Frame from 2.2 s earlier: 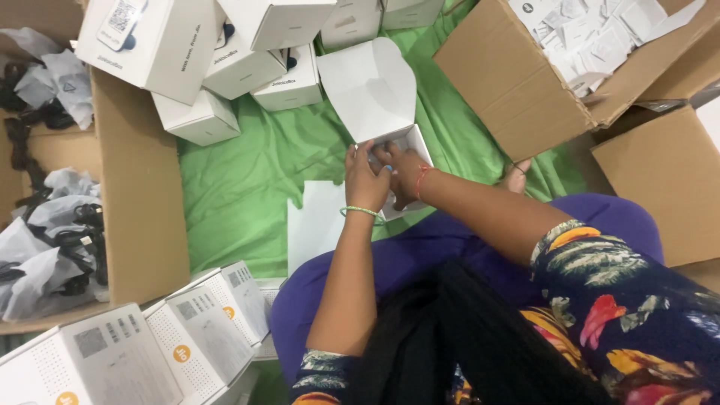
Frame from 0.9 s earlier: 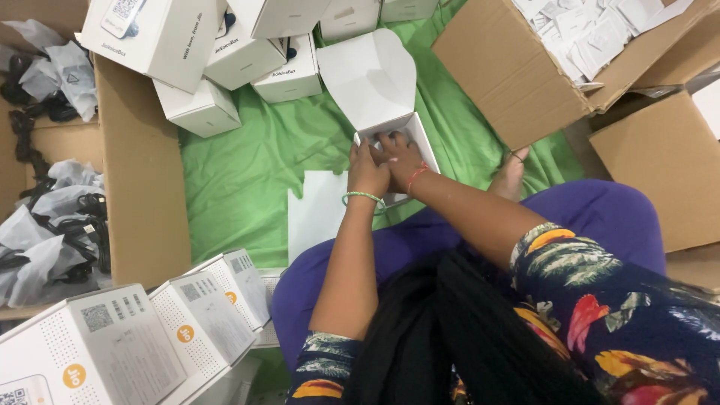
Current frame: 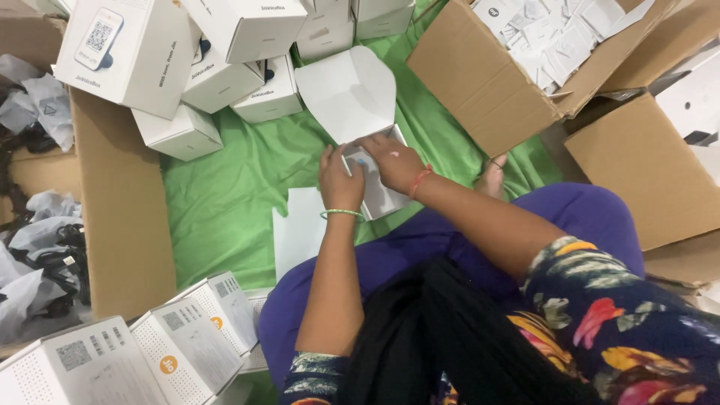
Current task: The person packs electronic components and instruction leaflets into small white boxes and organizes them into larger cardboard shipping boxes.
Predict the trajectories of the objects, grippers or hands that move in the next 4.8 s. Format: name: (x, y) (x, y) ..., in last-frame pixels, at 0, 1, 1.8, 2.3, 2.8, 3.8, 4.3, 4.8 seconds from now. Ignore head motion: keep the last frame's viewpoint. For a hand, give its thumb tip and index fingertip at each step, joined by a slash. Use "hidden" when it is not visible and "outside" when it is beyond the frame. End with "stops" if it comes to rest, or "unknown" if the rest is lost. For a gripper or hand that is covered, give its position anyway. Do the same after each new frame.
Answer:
white Jio product box: (377, 169) (400, 158) (391, 177) (398, 177) (401, 198) (390, 189) (386, 125) (393, 131)
folded instruction leaflet: (375, 180) (568, 26) hidden hidden hidden hidden hidden hidden
left hand: (360, 166)/(345, 144) (533, 71)/(528, 35) (349, 155)/(346, 146) (356, 181)/(340, 139) (348, 204)/(355, 169) (364, 200)/(336, 157) (343, 155)/(331, 145) (357, 149)/(347, 136)
right hand: (382, 164)/(360, 144) (530, 55)/(554, 8) (411, 107)/(396, 116) (419, 125)/(408, 96) (423, 167)/(401, 152) (418, 160)/(385, 151) (421, 142)/(401, 104) (426, 130)/(406, 100)

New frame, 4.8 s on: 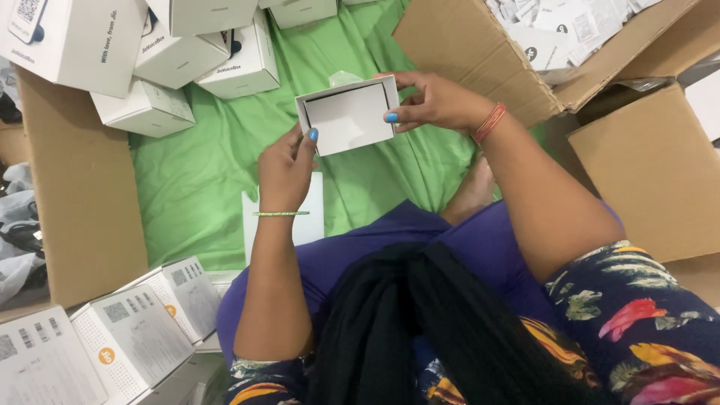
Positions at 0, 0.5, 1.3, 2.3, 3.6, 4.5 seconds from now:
white Jio product box: (348, 115) (350, 106) (350, 114) (302, 43) outside outside
white Jio product box: (143, 108) (143, 108) (143, 108) (142, 102) (128, 75) (128, 75)
white Jio product box: (242, 62) (242, 62) (242, 62) (242, 62) outside outside
left hand: (315, 133)/(309, 118) (316, 134)/(310, 127) (342, 161)/(328, 111) (267, 84)/(156, 79) (239, 23)/outside outside
right hand: (390, 114)/(373, 79) (386, 116)/(380, 83) (378, 128)/(358, 92) (322, 111)/(313, 47) (244, 16)/outside (35, 288)/(18, 244)

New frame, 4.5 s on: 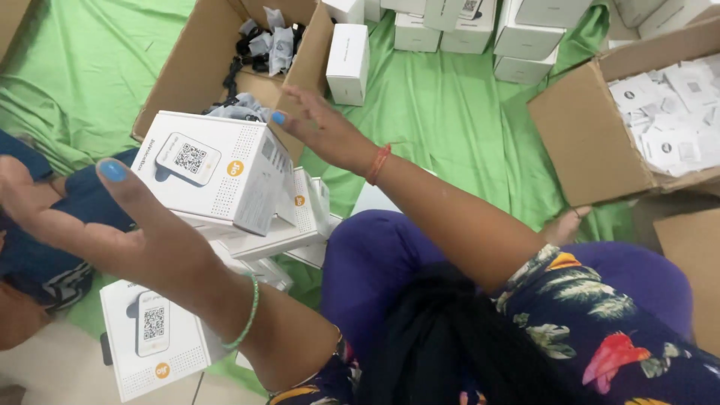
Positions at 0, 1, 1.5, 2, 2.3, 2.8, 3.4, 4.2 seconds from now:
white Jio product box: hidden (476, 135) (447, 152) (446, 154) (458, 138) (466, 136) (472, 133) (487, 131)
left hand: (133, 176)/(50, 168) (436, 122)/(420, 113) (430, 158)/(409, 140) (437, 149)/(403, 129) (449, 142)/(430, 134) (445, 137)/(433, 135) (439, 122)/(438, 136) (463, 151)/(455, 118)
right hand: (283, 123)/(278, 99) (490, 144)/(489, 146) (475, 153)/(486, 152) (473, 158)/(474, 159) (490, 146)/(481, 158) (486, 145)/(497, 143) (470, 164)/(471, 152) (511, 126)/(512, 120)

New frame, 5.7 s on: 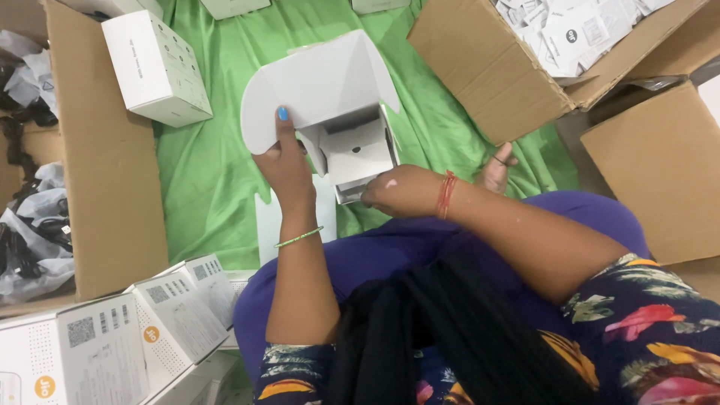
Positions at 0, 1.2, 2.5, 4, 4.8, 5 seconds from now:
white Jio product box: (354, 152) (374, 162) (405, 154) (404, 136) stops
white cardboard insert with round hole: (356, 149) (366, 156) (475, 34) outside outside outside
narrow white cardboard insert with slot: (358, 191) (358, 191) (415, 137) (430, 105) (611, 97) outside
left hand: (281, 113)/(285, 111) (335, 132)/(336, 112) (385, 169)/(386, 154) (407, 130)/(391, 125) (531, 112)/(516, 82) (590, 144)/(573, 84)
right hand: (377, 204)/(373, 200) (395, 169)/(367, 132) (480, 100)/(513, 2) (704, 160)/outside (599, 124)/(603, 83) (707, 120)/outside

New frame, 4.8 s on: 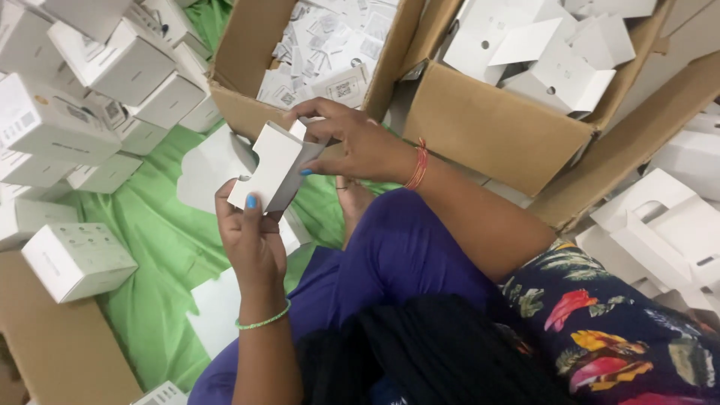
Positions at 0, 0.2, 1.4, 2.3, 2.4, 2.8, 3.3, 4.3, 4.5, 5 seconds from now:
white Jio product box: (264, 219) (264, 219) (264, 219) (262, 232) (263, 231) (270, 232) (276, 229) (273, 236) (278, 229) (278, 229)
narrow white cardboard insert with slot: (273, 169) (358, 109) hidden hidden hidden hidden hidden hidden hidden hidden
folded instruction leaflet: (261, 231) (261, 231) (261, 231) (266, 244) (263, 242) (270, 243) (276, 245) (232, 242) (212, 183) (263, 73)
left hand: (252, 197)/(239, 177) (307, 195)/(273, 158) (203, 273)/(193, 262) (267, 274)/(237, 251) (267, 275)/(238, 252) (268, 275)/(242, 253) (267, 275)/(241, 252) (238, 253)/(195, 232) (236, 204)/(191, 179) (267, 143)/(241, 109)
right hand: (307, 175)/(297, 143) (384, 126)/(401, 109) (322, 155)/(321, 137) (286, 269)/(242, 234) (287, 269)/(246, 239) (292, 265)/(257, 238) (280, 257)/(259, 238) (225, 241)/(221, 234) (196, 169)/(199, 158) (256, 87)/(261, 40)

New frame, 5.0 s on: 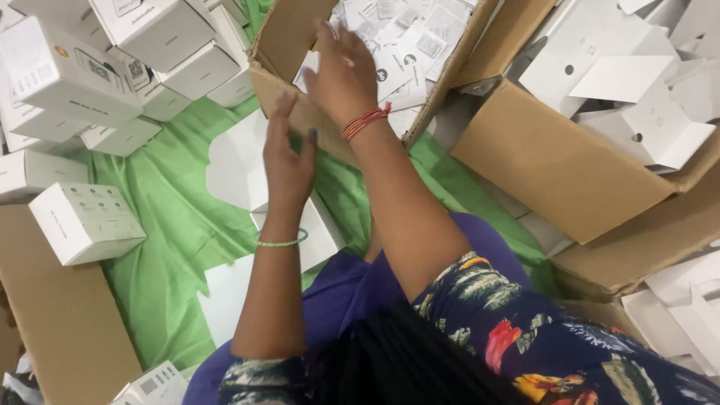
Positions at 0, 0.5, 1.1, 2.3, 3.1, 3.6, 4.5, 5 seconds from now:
white Jio product box: (298, 225) (278, 230) (259, 239) (304, 240) (248, 221) (245, 215) (233, 217) (230, 214)
folded instruction leaflet: (321, 62) (337, 104) stops
left hand: (309, 137)/(289, 97) (202, 188)/(204, 187) (205, 241)/(164, 223) (304, 261)/(260, 239) (219, 253)/(206, 236) (205, 248)/(203, 237) (211, 250)/(206, 241) (223, 239)/(214, 222)
right hand: (306, 75)/(322, 25) (257, 175)/(278, 159) (242, 192)/(225, 158) (341, 247)/(285, 215) (278, 215)/(255, 191) (278, 204)/(264, 186) (253, 207)/(248, 181) (267, 220)/(239, 189)

